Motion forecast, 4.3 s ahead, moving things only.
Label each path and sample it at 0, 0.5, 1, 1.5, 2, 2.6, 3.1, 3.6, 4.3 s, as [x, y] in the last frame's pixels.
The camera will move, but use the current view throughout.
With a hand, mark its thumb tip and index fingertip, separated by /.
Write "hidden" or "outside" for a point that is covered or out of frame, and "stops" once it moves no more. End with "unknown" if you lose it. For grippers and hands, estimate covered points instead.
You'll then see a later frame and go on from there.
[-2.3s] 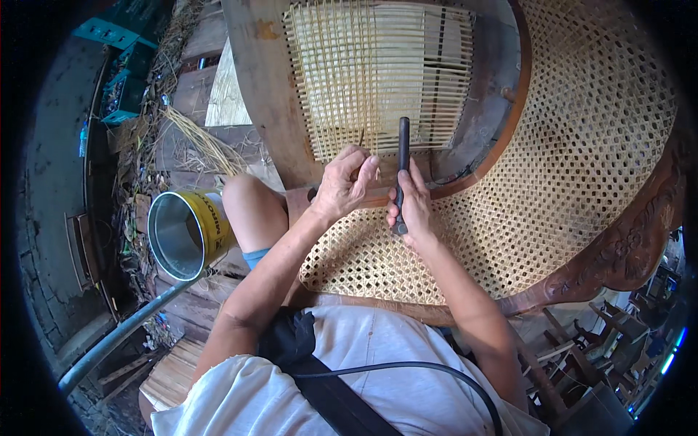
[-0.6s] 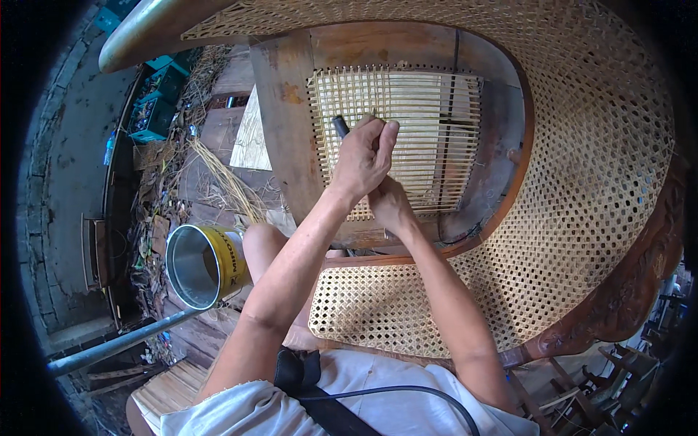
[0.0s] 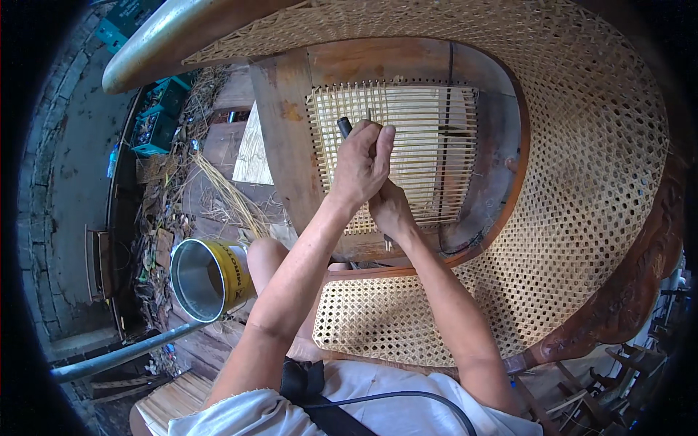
dark metal rod: [366, 179] [360, 173] [401, 161] [403, 171] [395, 177] [405, 180] [409, 193] [392, 190] [409, 196]
thin metal awl: [369, 117] [370, 105] [374, 109] [377, 128] [376, 118] [377, 131] [377, 147] [377, 136] [378, 155]
left hand: [393, 131]/[382, 148] [390, 120]/[379, 137] [394, 124]/[387, 138] [393, 144]/[389, 155] [400, 135]/[390, 149] [396, 147]/[392, 159] [394, 163]/[391, 173] [392, 148]/[384, 166] [393, 170]/[389, 180]
right hand: [369, 181]/[366, 181] [362, 175]/[362, 172] [400, 157]/[388, 173] [404, 164]/[393, 185] [396, 168]/[384, 185] [402, 175]/[391, 194] [408, 187]/[398, 202] [394, 185]/[383, 203] [412, 195]/[412, 177]

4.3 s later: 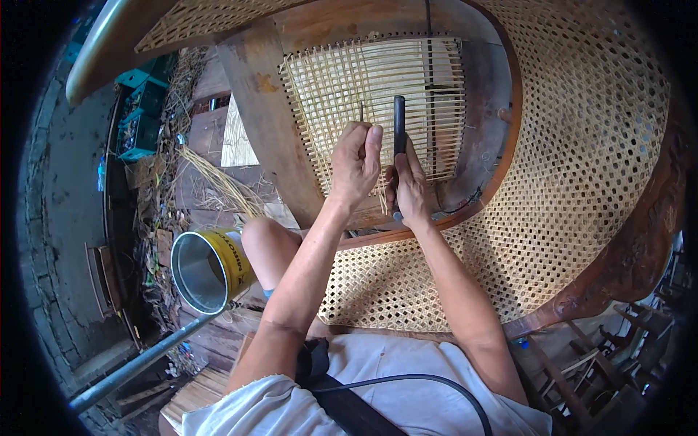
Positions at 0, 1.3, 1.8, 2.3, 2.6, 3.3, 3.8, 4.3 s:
dark metal rod: [399, 156] [408, 223] [366, 242] [376, 234] [387, 241] [376, 227] [373, 222] [396, 155]
thin metal awl: [361, 116] [372, 197] [369, 184] hidden hidden hidden hidden [367, 100]
left hand: [379, 129]/[376, 140] [384, 211]/[377, 220] [390, 199]/[383, 207] [394, 194]/[387, 205] [394, 193]/[386, 203] [393, 188]/[384, 199] [389, 182]/[378, 194] [392, 126]/[384, 136]
right hand: [402, 154]/[401, 136] [408, 220]/[414, 203] [374, 243]/[371, 248] [386, 244]/[384, 255] [381, 242]/[379, 246] [376, 238]/[375, 233] [377, 229]/[375, 213] [393, 165]/[401, 137]

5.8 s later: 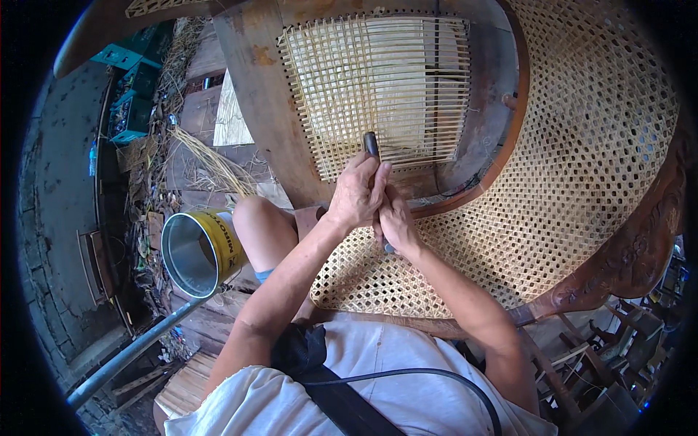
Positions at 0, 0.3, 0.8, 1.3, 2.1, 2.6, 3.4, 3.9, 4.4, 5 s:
dark metal rod: [380, 193] [394, 187] [385, 205] [383, 148] [347, 132] [347, 119] [406, 186] [370, 200] [448, 177] [404, 188]
thin metal awl: [363, 147] [364, 150] [363, 160] [355, 79] [353, 61] [352, 51] [359, 170] [364, 148] [373, 165] [385, 189]
left hand: [386, 167]/[377, 176] [382, 168]/[379, 173] [387, 176]/[378, 183] [380, 99]/[373, 110] [377, 74]/[367, 92] [375, 65]/[365, 83] [367, 181]/[364, 189] [383, 163]/[375, 173] [343, 182]/[334, 193] [405, 214]/[398, 214]
right hand: [383, 186]/[375, 196] [387, 188]/[380, 197] [388, 199]/[380, 207] [383, 144]/[376, 159] [350, 136]/[349, 128] [351, 119]/[350, 121] [406, 181]/[402, 167] [368, 205]/[366, 182] [444, 169]/[439, 176] [403, 181]/[396, 188]

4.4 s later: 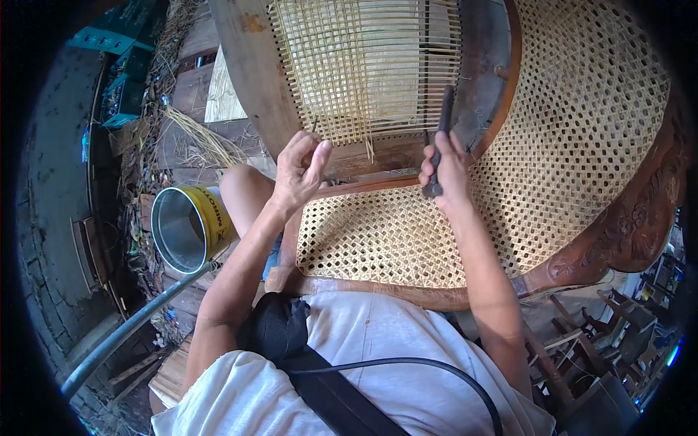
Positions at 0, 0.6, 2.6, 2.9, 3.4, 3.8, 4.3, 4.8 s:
dark metal rod: [440, 143] [394, 152] [368, 99] [379, 89] [383, 78] [381, 73] [374, 69] [380, 60]
thin metal awl: [361, 127] [373, 150] [359, 37] [356, 29] [356, 20] [355, 15] [355, 9] [347, 5]
left hand: [331, 144]/[322, 156] [394, 175]/[387, 176] [369, 46]/[365, 63] [373, 39]/[367, 56] [373, 29]/[368, 48] [375, 25]/[372, 40] [373, 19]/[369, 34] [344, 15]/[351, 33]
right hand: [435, 134]/[430, 142] [393, 145]/[385, 153] [374, 95]/[380, 72] [380, 83]/[387, 65] [381, 74]/[388, 56] [373, 70]/[380, 52] [369, 65]/[376, 45] [379, 60]/[383, 40]

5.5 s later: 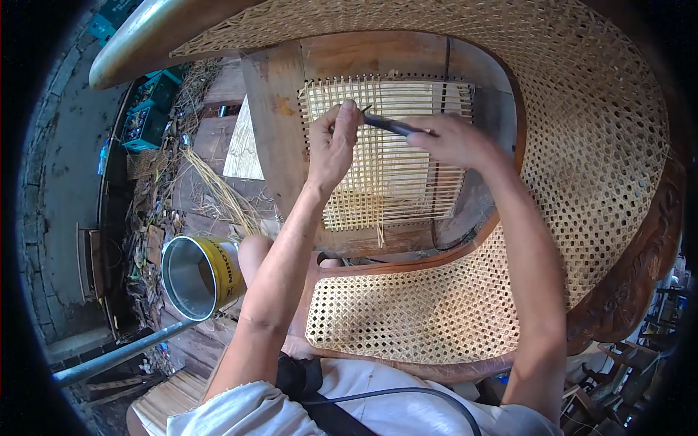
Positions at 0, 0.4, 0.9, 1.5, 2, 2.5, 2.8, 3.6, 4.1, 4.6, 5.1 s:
dark metal rod: [420, 133] [404, 152] [415, 143] [411, 153] [396, 150] [392, 149] [387, 148] [395, 162] [408, 158] stops
thin metal awl: [364, 110] [356, 109] [365, 110] [362, 115] [342, 118] [341, 117] [329, 122] [336, 134] [362, 117] [355, 125] [365, 126]
left hand: [348, 102]/[361, 127] [338, 97]/[345, 123] [347, 98]/[353, 124] [342, 108]/[346, 136] [322, 107]/[332, 133] [319, 108]/[333, 132] [303, 111]/[317, 136] [308, 127]/[319, 154] [341, 104]/[352, 129] [334, 115]/[345, 141] [346, 117]/[350, 146]
right hand: [411, 152]/[404, 146] [409, 144]/[400, 138] [420, 146]/[408, 138] [413, 148]/[400, 136] [403, 157]/[391, 148] [401, 154]/[385, 140] [393, 154]/[381, 140] [400, 165]/[388, 152] [411, 165]/[399, 152] stops

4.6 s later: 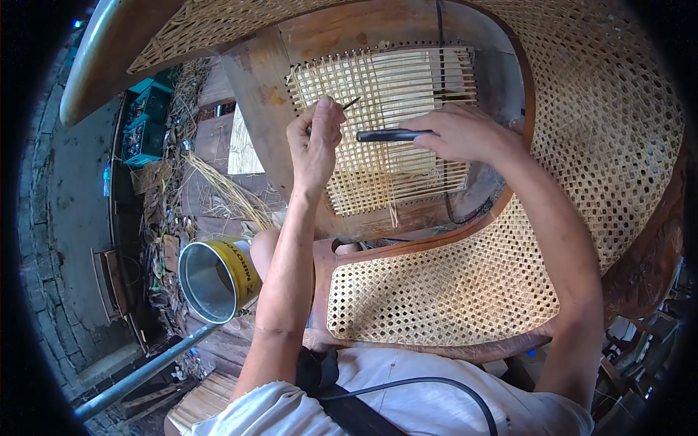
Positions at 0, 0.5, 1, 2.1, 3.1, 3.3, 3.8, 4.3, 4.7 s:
dark metal rod: [416, 135] [410, 132] [415, 133] [418, 133] [383, 134] [381, 133] [370, 118] [367, 126] [366, 138]
thin metal awl: [349, 105] [359, 104] [356, 105] [369, 99] [326, 114] [325, 110] [311, 112] [305, 116] [302, 116]
left hand: [325, 98]/[341, 123] [338, 97]/[347, 127] [326, 90]/[336, 117] [350, 96]/[364, 117] [301, 112]/[325, 128] [300, 107]/[324, 121] [281, 106]/[302, 128] [275, 115]/[288, 139] [273, 113]/[285, 136]
right hand: [420, 141]/[403, 128] [417, 138]/[401, 127] [421, 140]/[406, 131] [423, 137]/[409, 126] [389, 134]/[375, 119] [388, 133]/[373, 118] [377, 133]/[362, 117] [373, 133]/[359, 118] [371, 140]/[360, 135]

